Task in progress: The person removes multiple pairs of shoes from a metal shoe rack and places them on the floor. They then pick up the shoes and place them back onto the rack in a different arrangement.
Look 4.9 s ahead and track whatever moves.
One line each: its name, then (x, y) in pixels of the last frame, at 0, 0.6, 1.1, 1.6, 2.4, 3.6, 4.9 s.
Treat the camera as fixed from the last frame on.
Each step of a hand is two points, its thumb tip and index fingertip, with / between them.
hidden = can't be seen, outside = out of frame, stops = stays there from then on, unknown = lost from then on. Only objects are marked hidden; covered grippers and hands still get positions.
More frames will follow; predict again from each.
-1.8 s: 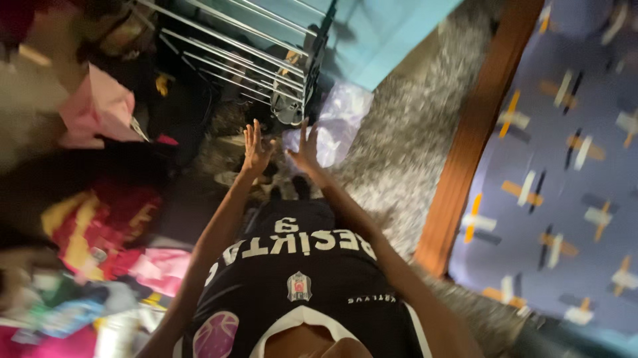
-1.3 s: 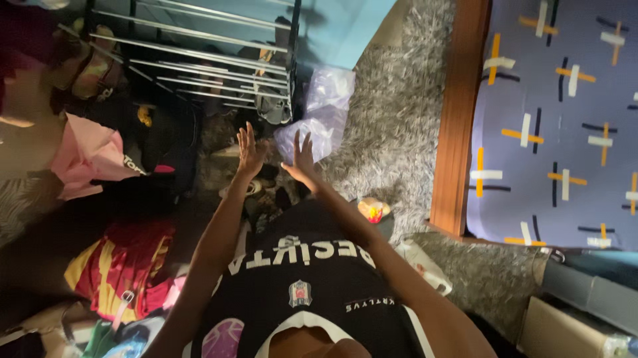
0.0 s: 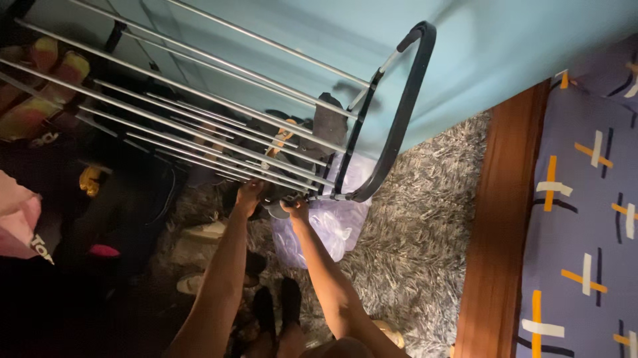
pair of dark gray strap sandals: (276, 189) (262, 222) (218, 315) outside outside hidden hidden
left hand: (266, 179)/(268, 175) (240, 219)/(244, 213) (193, 346)/(196, 337) outside outside outside outside
right hand: (277, 199)/(283, 192) (265, 232)/(270, 225) (222, 355)/(225, 337) outside outside outside (228, 347)/(263, 263)

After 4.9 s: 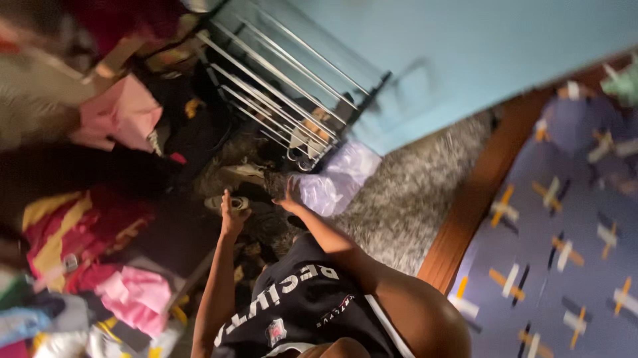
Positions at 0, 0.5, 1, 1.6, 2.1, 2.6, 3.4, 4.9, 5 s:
silver slingback shoe: (304, 131) (304, 131) (304, 131) (306, 128) (304, 127) (285, 147) (253, 185) (223, 311) (229, 325)
silver slingback shoe: (318, 137) (318, 137) (318, 137) (320, 134) (318, 134) (304, 149) (281, 174) (204, 289) (210, 304)
left hand: (252, 208)/(226, 182) (277, 169)/(269, 157) (300, 135)/(298, 132) (294, 136)/(295, 130) (293, 137)/(293, 130) (276, 148)/(275, 144) (242, 204)/(242, 196) (250, 321)/(242, 322) (256, 328)/(250, 330)
right hand: (266, 201)/(292, 169) (297, 173)/(303, 178) (314, 143)/(315, 144) (309, 144)/(310, 142) (307, 143)/(308, 143) (297, 156)/(297, 154) (281, 190)/(278, 187) (234, 285)/(231, 285) (237, 295)/(232, 296)

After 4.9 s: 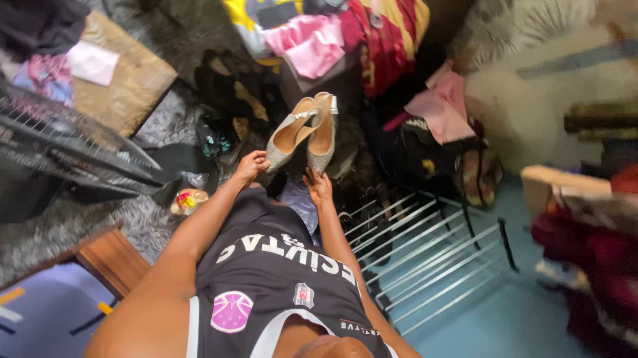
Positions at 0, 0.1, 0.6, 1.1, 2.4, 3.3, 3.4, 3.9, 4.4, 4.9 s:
silver slingback shoe: (289, 134) (275, 133) (244, 126) (249, 95) stops
silver slingback shoe: (322, 134) (307, 131) (268, 118) (265, 93) stops
left hand: (273, 159)/(273, 149) (260, 159)/(259, 149) (234, 138)/(233, 133) (219, 107)/(215, 113) (362, 154)/(366, 155) (404, 214)/(396, 212) (404, 218)/(396, 218) (387, 237)/(389, 227) (383, 233)/(397, 234) (396, 241)/(408, 234)
right hand: (315, 165)/(314, 159) (302, 160)/(301, 152) (260, 128)/(257, 129) (267, 94)/(282, 105) (399, 217)/(386, 202) (374, 275)/(366, 255) (372, 277)/(364, 259) (373, 256)/(367, 247) (372, 222)/(371, 234) (378, 230)/(378, 240)

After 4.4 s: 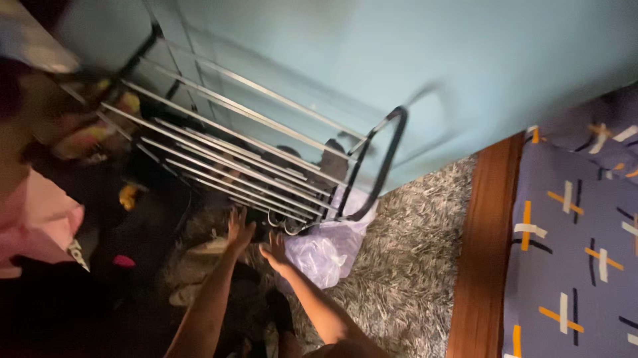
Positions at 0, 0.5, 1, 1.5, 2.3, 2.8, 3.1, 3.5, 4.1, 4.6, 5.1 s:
gray sneaker: hidden (257, 200) (252, 215) (225, 310) outside outside outside outside hidden hidden hidden
left hand: (258, 219)/(245, 199) (256, 178)/(237, 169) (234, 226)/(231, 221) (182, 343)/(184, 327) outside outside outside outside outside outside outside
right hand: (254, 244)/(270, 225) (259, 211)/(271, 198) (263, 218)/(282, 202) (250, 264)/(260, 257) outside/(138, 352) outside outside outside outside outside (208, 356)/(216, 309)

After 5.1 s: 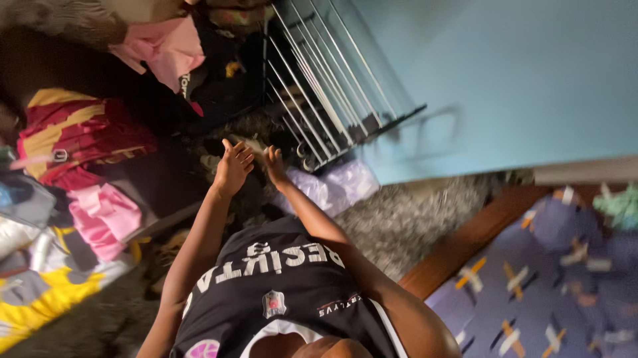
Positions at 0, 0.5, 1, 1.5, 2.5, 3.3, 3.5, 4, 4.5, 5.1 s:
black loafer with buckle: (308, 148) (308, 148) (308, 148) (308, 148) (293, 151) (242, 155) (230, 155) (188, 138) (176, 181) (191, 283)
black loafer with buckle: (316, 161) (316, 161) (316, 161) (316, 161) (302, 162) (266, 169) (259, 164) (225, 135) (201, 158) (188, 254)
left hand: (223, 141)/(243, 143) (235, 140)/(243, 147) (276, 138)/(276, 145) (298, 144)/(294, 141) (293, 150)/(291, 146) (233, 169)/(229, 165) (218, 176)/(214, 171) (185, 169)/(181, 159) (197, 205)/(189, 203) (207, 282)/(211, 277)
right hand: (263, 147)/(271, 138) (283, 164)/(288, 165) (300, 164)/(307, 164) (310, 159)/(311, 168) (291, 158)/(296, 160) (261, 180)/(258, 184) (251, 180)/(249, 182) (218, 160)/(218, 161) (216, 177)/(216, 180) (197, 258)/(207, 260)

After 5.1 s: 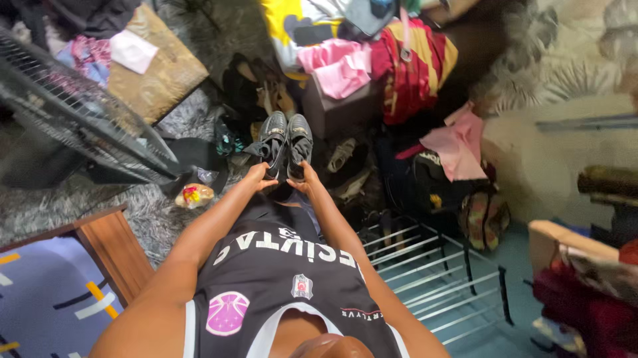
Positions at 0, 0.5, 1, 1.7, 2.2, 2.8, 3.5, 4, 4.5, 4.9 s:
black loafer with buckle: (272, 143) (224, 90) (209, 65) hidden hidden hidden hidden hidden hidden hidden
black loafer with buckle: (299, 145) (259, 88) (238, 60) hidden hidden hidden hidden hidden hidden hidden
pair of black shoes: hidden hidden hidden hidden hidden hidden hidden (371, 250) (365, 238) (358, 243)
left hand: (272, 162)/(273, 165) (235, 111)/(237, 114) (205, 74)/(214, 84) (247, 83)/(260, 86) (372, 157)/(372, 160) (414, 212)/(402, 211) (392, 254)/(383, 241) (377, 251)/(389, 245) (379, 248)/(381, 243) (351, 233)/(353, 228)
right hand: (297, 158)/(290, 163) (258, 107)/(267, 114) (236, 73)/(256, 73) (291, 91)/(285, 89) (396, 205)/(388, 193) (392, 259)/(377, 238) (353, 261)/(350, 245) (361, 240)/(355, 241) (363, 244)/(359, 240) (352, 241)/(348, 241)

